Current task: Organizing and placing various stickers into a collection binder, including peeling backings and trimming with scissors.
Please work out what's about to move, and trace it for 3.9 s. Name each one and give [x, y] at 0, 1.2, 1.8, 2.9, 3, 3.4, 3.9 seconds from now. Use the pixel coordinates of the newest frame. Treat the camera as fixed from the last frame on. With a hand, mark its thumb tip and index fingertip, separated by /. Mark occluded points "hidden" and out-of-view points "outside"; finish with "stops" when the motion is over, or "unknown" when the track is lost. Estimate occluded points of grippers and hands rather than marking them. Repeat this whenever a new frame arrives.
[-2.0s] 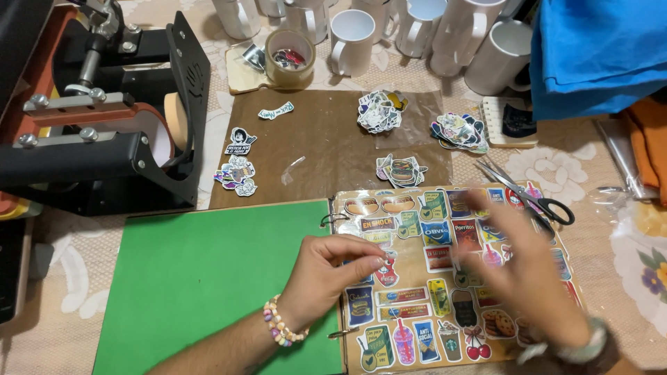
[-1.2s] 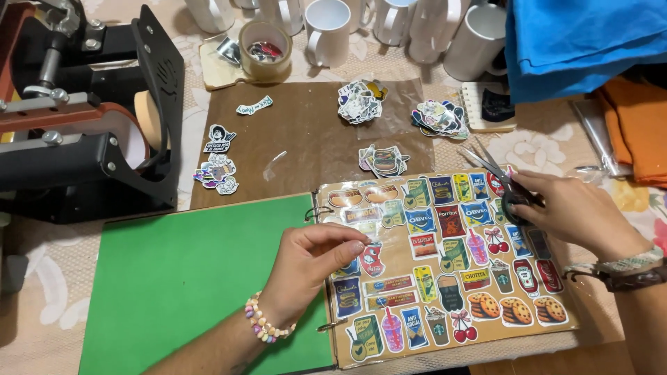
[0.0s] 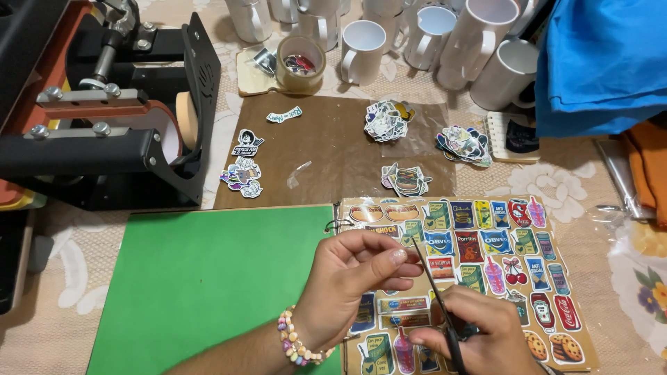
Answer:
black-handled scissors: [440, 300] [442, 260] hidden [504, 222] stops
burger sticker: [406, 180] [406, 180] [408, 178] [414, 220] [419, 255] [408, 301] [405, 309]
left hand: [401, 257]/[402, 250] [388, 233]/[368, 183] [340, 226]/[320, 188] [353, 258]/[327, 241] [367, 285]/[351, 290] outside/[390, 312] [384, 320]/[402, 317]
right hand: [409, 340]/[455, 330] [445, 289]/[449, 263] [412, 187]/[404, 166] [445, 250]/[430, 232] [445, 299]/[430, 277] [440, 327]/[425, 321] [425, 334]/[428, 321]

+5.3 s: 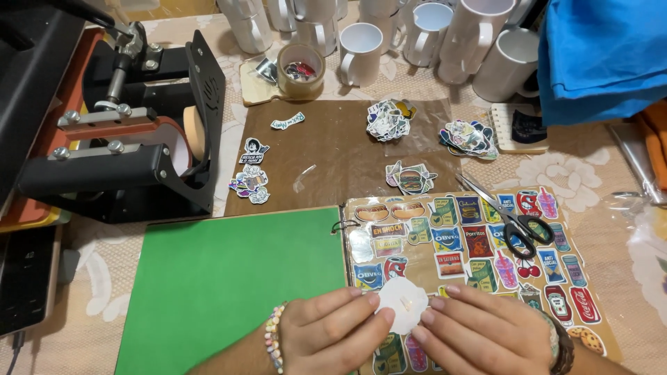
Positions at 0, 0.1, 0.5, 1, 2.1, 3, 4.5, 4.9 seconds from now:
black-handled scissors: [509, 217] [509, 217] [509, 217] [509, 217] [509, 217] [509, 217] [449, 302] [450, 297]
burger sticker: [402, 305] [401, 307] [417, 296] [429, 249] [422, 252] hidden [419, 252] [419, 252]
left hand: [376, 328]/[389, 321] [373, 328]/[387, 323] [432, 344]/[433, 344] [421, 239]/[391, 155] [394, 261]/[409, 210] [418, 291]/[439, 247] [397, 257]/[411, 246] [399, 249]/[409, 239]
right hand: [432, 339]/[418, 332] [437, 339]/[425, 331] [437, 336]/[437, 304] [438, 271]/[441, 228] [431, 271]/[428, 241] [454, 259]/[446, 235] [432, 344]/[444, 305] [428, 332]/[441, 302]

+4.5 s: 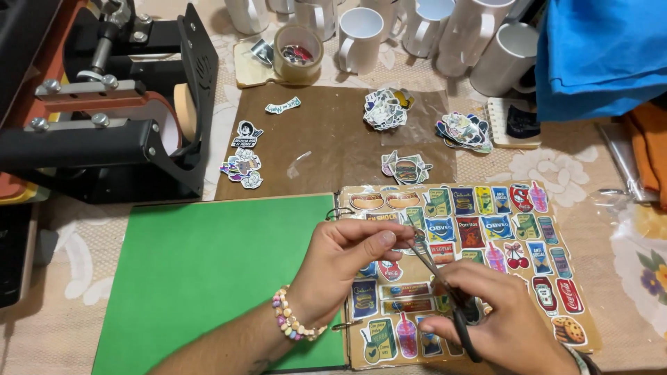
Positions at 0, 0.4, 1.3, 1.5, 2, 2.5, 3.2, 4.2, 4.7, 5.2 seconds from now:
black-handled scissors: [443, 286] [444, 282] [431, 252] [486, 215] hidden hidden [508, 211] stops
burger sticker: [406, 170] [406, 170] [406, 170] [406, 170] [407, 166] [418, 164] [406, 292] [401, 286] [426, 268] [424, 270]
left hand: [394, 239]/[408, 229] [396, 233]/[406, 223] [392, 222]/[394, 192] [370, 218]/[364, 185] [327, 213]/[316, 184] [315, 214]/[303, 183] outside/[376, 372] [387, 289]/[324, 233] [401, 296]/[393, 246] [409, 332]/[417, 256]
right hand: [423, 327]/[436, 290] [420, 316]/[434, 288] [446, 269]/[443, 253] [484, 250]/[491, 213] [413, 177]/[416, 162] [420, 165]/[417, 158] [453, 321]/[426, 306] [440, 316]/[419, 302] [439, 264]/[436, 223] [428, 261]/[423, 230]

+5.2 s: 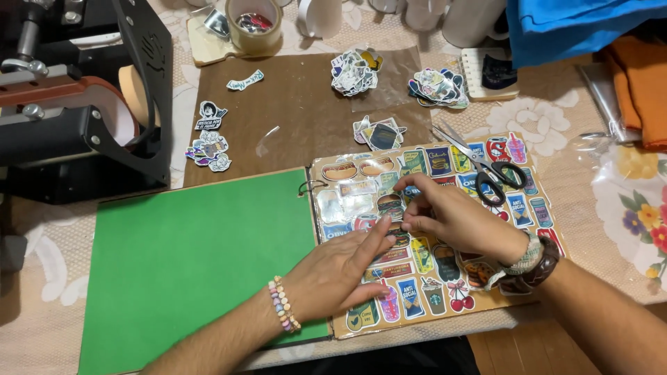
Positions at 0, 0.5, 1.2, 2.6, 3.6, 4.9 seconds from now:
black-handled scissors: [483, 165] [483, 165] [483, 168] [588, 198] stops
left hand: [387, 297]/[385, 220] [392, 306]/[395, 221] [405, 306]/[412, 215] [374, 267]/[368, 187] [411, 267]/[425, 178] [418, 262]/[425, 176]
right hand: [404, 225]/[396, 195] [403, 225]/[396, 196] [489, 189]/[491, 150] [580, 209]/[590, 181] [482, 249]/[476, 226] [560, 231]/[568, 214]

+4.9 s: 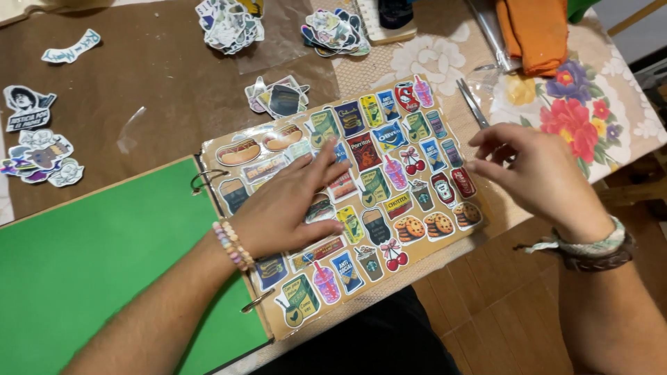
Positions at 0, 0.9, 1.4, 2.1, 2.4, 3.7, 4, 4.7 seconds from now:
brown binder page covered in stickers: [349, 200] [369, 191] [361, 196] [370, 205] [324, 217] [119, 309] [94, 308] [111, 317]
left hand: [346, 234]/[334, 140] [244, 150]/[190, 83] [257, 159]/[214, 98] [393, 163]/[342, 109] [292, 199]/[240, 139] outside outside outside
right hand: [469, 169]/[473, 151] [472, 183]/[496, 146] [478, 178]/[476, 170] [407, 252]/[393, 228] [381, 332]/[389, 304] [282, 297]/[277, 285] [264, 307]/[276, 299] [280, 299]/[305, 292]

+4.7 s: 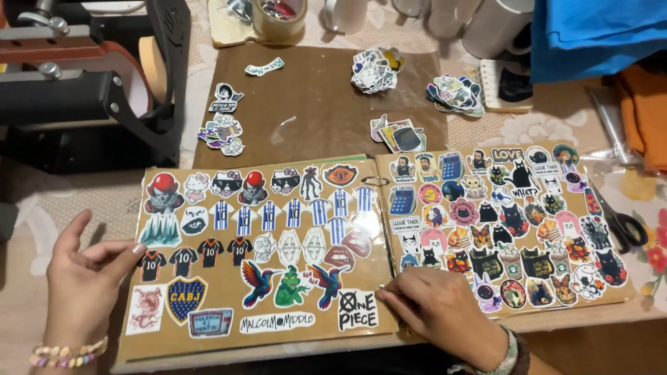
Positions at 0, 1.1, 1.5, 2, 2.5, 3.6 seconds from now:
left hand: [139, 248]/[87, 215] [146, 250]/[106, 215] [164, 253]/[154, 231] [342, 284]/[349, 256] [351, 283]/[359, 263] [357, 274]/[361, 267]
right hand: [379, 295]/[401, 298] [405, 291]/[411, 235] [412, 272]/[416, 232] [358, 279]/[351, 251] [366, 270]/[367, 266] [395, 288]/[367, 266]

